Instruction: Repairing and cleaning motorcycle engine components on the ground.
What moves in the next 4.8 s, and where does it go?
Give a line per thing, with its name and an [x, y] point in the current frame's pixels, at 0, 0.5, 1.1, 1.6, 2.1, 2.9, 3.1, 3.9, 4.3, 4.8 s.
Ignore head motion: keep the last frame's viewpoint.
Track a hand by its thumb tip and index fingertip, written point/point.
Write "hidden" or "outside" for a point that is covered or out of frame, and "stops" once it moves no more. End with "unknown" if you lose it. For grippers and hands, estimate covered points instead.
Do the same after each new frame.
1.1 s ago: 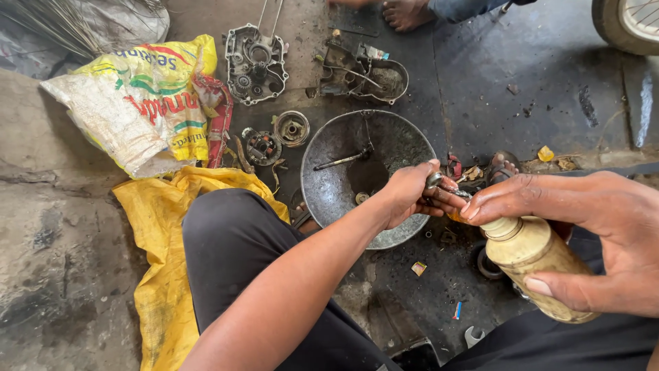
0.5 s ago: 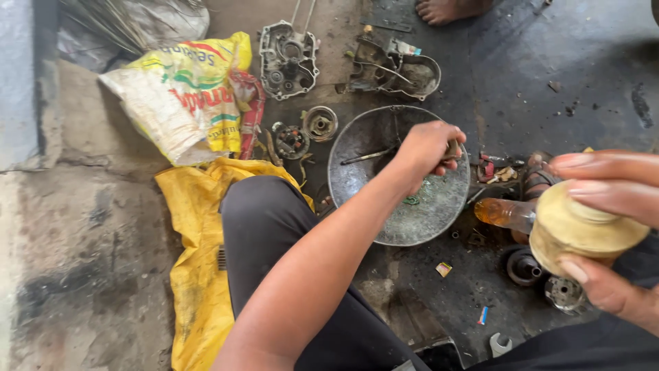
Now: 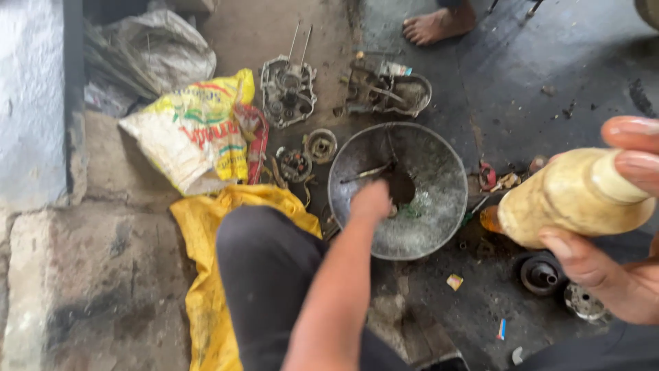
cream plastic bottle: [563, 194] [605, 185] [495, 234] [477, 218] [478, 215] [482, 226] [482, 225] [487, 228] [479, 231] [481, 233]
small metal engine parts: hidden hidden [391, 191] [417, 178] [419, 176] [424, 169] [430, 169] [420, 184] [423, 183] [423, 179]
small round metal bearing: [392, 210] [398, 196] [409, 170] [420, 174] hidden hidden hidden hidden hidden hidden
left hand: [394, 198]/[386, 189] [399, 196]/[388, 197] [397, 160]/[417, 166] [422, 174]/[426, 174] [419, 177]/[433, 174] [428, 178]/[439, 166] [435, 165]/[443, 176] [433, 160]/[441, 172] [425, 169]/[447, 167] [425, 183]/[445, 166]

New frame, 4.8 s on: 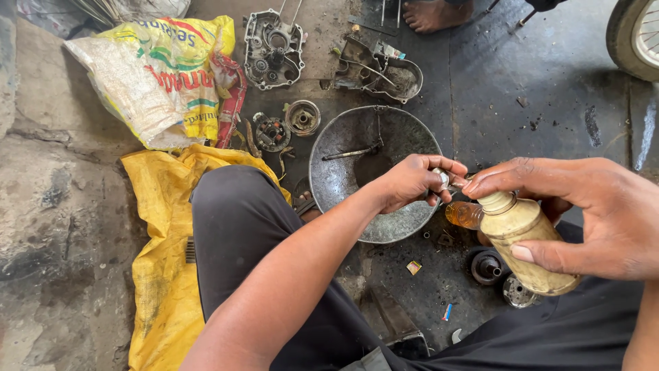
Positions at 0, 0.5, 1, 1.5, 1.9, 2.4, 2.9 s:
cream plastic bottle: [526, 242] [531, 244] [535, 247] [536, 253] [532, 257] [529, 258] [539, 257]
small metal engine parts: [439, 180] [445, 183] [442, 181] [435, 188] [441, 190] stops
left hand: [442, 185]/[461, 171] [457, 164]/[459, 185] [454, 160]/[451, 187] [443, 169]/[456, 177] [436, 182]/[468, 173] [445, 184]/[463, 169] [455, 159]/[464, 179]
right hand: [520, 247]/[479, 189] [526, 249]/[481, 189] [528, 252]/[483, 192] [531, 259]/[481, 201] [532, 265]/[479, 205] [531, 269]/[473, 208] [535, 265]/[486, 207]

